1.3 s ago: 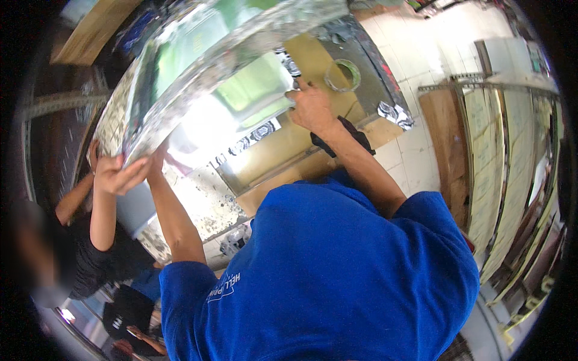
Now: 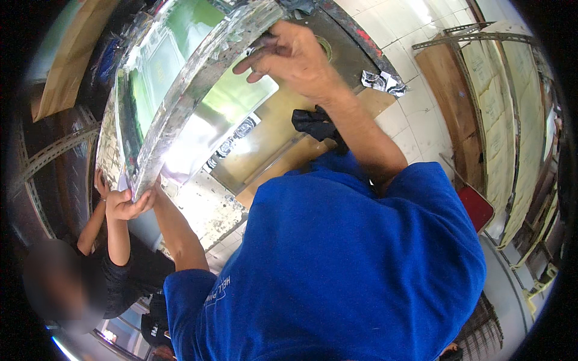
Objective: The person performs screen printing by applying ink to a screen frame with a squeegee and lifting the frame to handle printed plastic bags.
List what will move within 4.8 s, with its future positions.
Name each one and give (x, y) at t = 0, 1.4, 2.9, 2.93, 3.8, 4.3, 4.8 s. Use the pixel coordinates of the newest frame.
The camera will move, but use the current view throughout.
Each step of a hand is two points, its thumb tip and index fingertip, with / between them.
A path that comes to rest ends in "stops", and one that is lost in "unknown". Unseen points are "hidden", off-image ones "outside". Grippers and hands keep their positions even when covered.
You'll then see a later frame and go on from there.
green mesh screen printing frame: (176, 63) (137, 67) (156, 63) (156, 63) (158, 56) (158, 59) (160, 60)
clear plastic bag: (217, 117) (217, 99) (192, 124) stops
left hand: (129, 170)/(124, 162) (146, 98)/(135, 98) (275, 134)/(265, 120) (277, 132)/(267, 118) (276, 133)/(262, 120) (269, 131)/(261, 119) (265, 129)/(260, 120)
right hand: (249, 66)/(239, 51) (224, 8)/(237, 20) outside/(254, 1) outside/(254, 1) outside/(246, 2) stops

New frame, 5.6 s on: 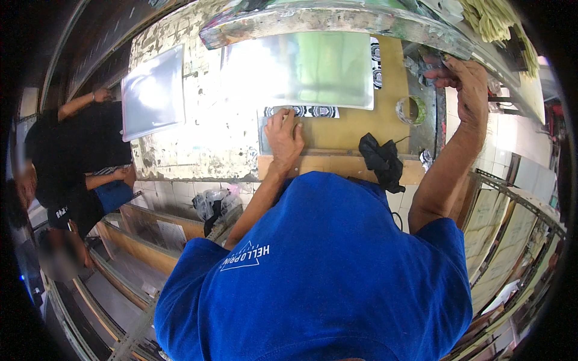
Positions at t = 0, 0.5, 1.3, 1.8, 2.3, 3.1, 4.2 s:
green mesh screen printing frame: (330, 9) (333, 12) (333, 16) (333, 15) (334, 13) (337, 7) (349, 22)
left hand: (300, 126)/(294, 111) (335, 134)/(339, 121) (333, 136)/(336, 120) (332, 129)/(336, 116) (327, 123)/(332, 117) (310, 106)/(312, 104) (274, 91)/(256, 76)
right hand: (446, 57)/(435, 57) (446, 57)/(432, 57) (444, 59)/(431, 60) (444, 59)/(432, 61) (438, 65)/(427, 64) (434, 61)/(424, 62) (421, 80)/(414, 81)

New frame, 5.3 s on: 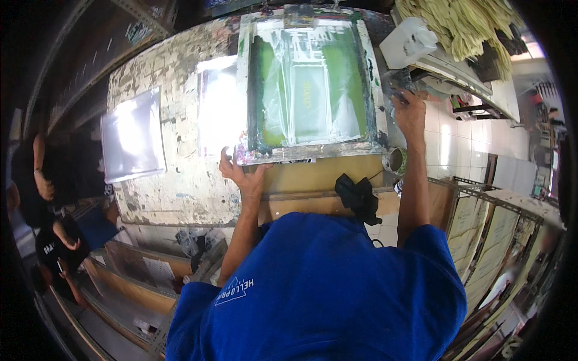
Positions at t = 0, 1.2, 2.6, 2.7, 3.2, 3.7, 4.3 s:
small gray ink-stained rag: (400, 86) (317, 95) (341, 50) (342, 47) (430, 22) (456, 51) (454, 48)
white plastic jug: (406, 43) (406, 43) (406, 43) (406, 43) (406, 43) (424, 52) (421, 50)
right hand: (389, 100)/(390, 92) (318, 97)/(319, 93) (342, 55)/(339, 49) (347, 51)/(345, 44) (429, 25)/(432, 17) (439, 49)/(453, 44) (434, 43)/(454, 37)

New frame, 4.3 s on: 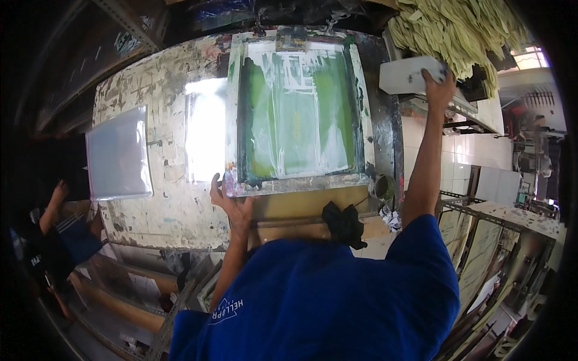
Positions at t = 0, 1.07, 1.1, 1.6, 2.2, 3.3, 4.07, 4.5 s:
small gray ink-stained rag: (443, 74) (317, 116) (316, 106) (298, 111) (304, 94) (317, 90) hidden hidden
white plastic jug: (411, 76) (400, 70) stops
left hand: (257, 191)/(229, 176) (267, 191)/(230, 171) (267, 190)/(230, 171) (269, 191)/(231, 171) (269, 190)/(230, 170) (258, 185)/(224, 170) (241, 172)/(199, 154) (249, 180)/(208, 157)
right hand: (424, 69)/(445, 63) (318, 122)/(319, 117) (318, 111)/(320, 107) (293, 118)/(296, 112) (303, 97)/(306, 95) (317, 94)/(320, 88) (342, 225)/(338, 211) (331, 121)/(317, 106)

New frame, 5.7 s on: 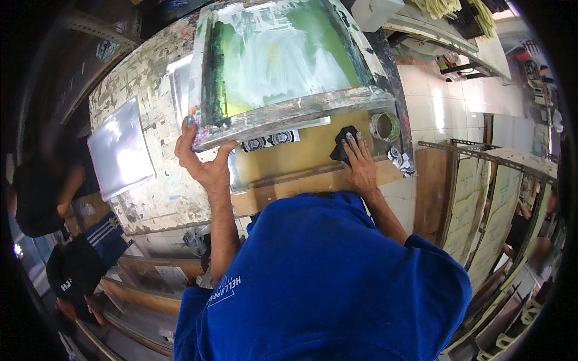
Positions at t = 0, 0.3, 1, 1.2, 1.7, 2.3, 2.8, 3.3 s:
black cloth: (344, 144) (304, 132) (310, 134) (312, 134) (316, 135) (355, 165) stops
small wooden squeegee: outside outside outside outside outside outside (259, 0) (266, 55)
left hand: (239, 140)/(193, 126) (240, 140)/(194, 126) (246, 142)/(201, 129) (245, 143)/(201, 130) (248, 144)/(204, 131) (255, 148)/(216, 139) (263, 149)/(222, 140) (262, 146)/(220, 139)
right hand: (344, 163)/(346, 140) (321, 105)/(300, 101) (323, 57)/(302, 51) (302, 77)/(280, 72) (330, 99)/(308, 96) (339, 136)/(340, 115) (264, 2)/outside (279, 55)/(268, 50)

